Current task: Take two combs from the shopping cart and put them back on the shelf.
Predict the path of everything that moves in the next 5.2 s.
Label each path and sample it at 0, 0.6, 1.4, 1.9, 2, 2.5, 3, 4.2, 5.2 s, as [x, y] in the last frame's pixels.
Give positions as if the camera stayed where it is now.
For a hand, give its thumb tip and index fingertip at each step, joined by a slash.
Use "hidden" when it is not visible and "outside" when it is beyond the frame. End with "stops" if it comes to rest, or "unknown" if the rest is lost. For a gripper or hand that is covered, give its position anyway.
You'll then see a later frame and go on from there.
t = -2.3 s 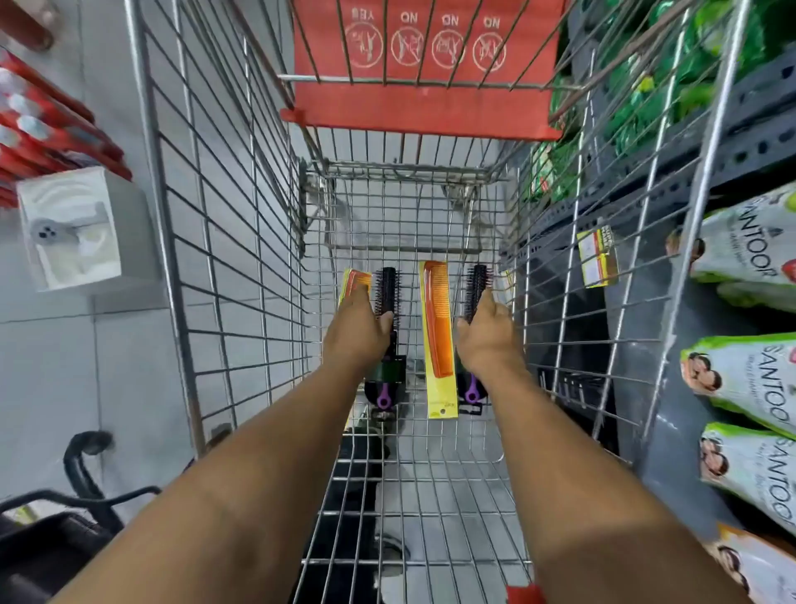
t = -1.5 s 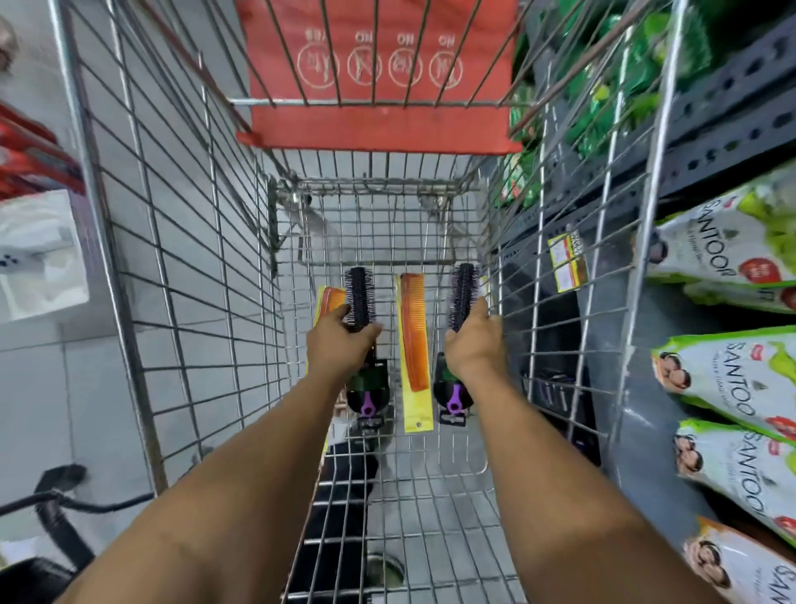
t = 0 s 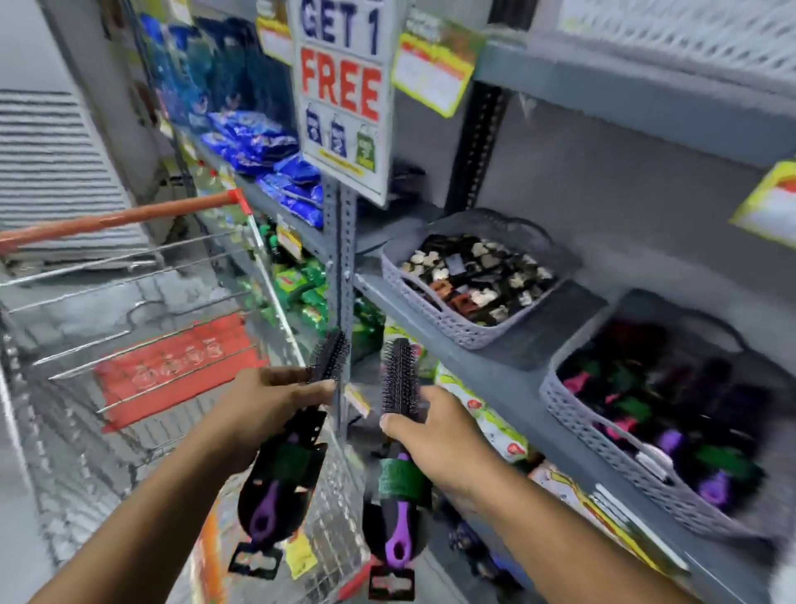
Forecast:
black round hairbrush with purple handle: [295, 448] [521, 412] [600, 342] [592, 364] [592, 365] [593, 368] [597, 362] stops
black round hairbrush with purple handle: [398, 463] [650, 477] [676, 379] [642, 395] [644, 400] [653, 408] [658, 399] stops
left hand: [336, 388]/[333, 387] [590, 373]/[549, 364] [650, 318]/[636, 296] [616, 339]/[599, 330] [616, 341]/[598, 333] [610, 343]/[599, 338] [598, 315]/[595, 313] [145, 416]/[138, 394] [200, 569]/[198, 578]
right hand: [378, 413]/[389, 407] [636, 418]/[627, 426] [681, 350]/[691, 360] [685, 378]/[676, 376] [684, 384]/[677, 376] [688, 396]/[671, 389] [666, 378]/[684, 367] [260, 372]/[268, 353] [279, 520]/[291, 508]

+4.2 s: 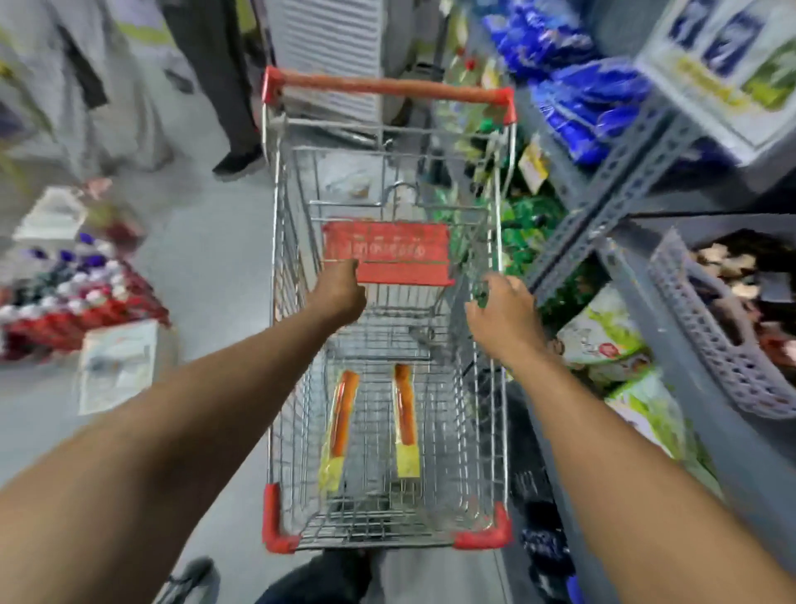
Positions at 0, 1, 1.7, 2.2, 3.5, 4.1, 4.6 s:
orange comb in yellow pack: [338, 430] [339, 420] [351, 412] [366, 358] outside outside outside
orange comb in yellow pack: [405, 420] [403, 419] [409, 417] [434, 382] outside hidden outside
left hand: [359, 289]/[358, 266] [334, 420]/[331, 425] [354, 403]/[350, 407] [367, 351]/[366, 359] outside outside outside
right hand: [470, 302]/[481, 285] [401, 423]/[413, 420] [416, 421]/[412, 422] [443, 394]/[438, 398] outside unknown

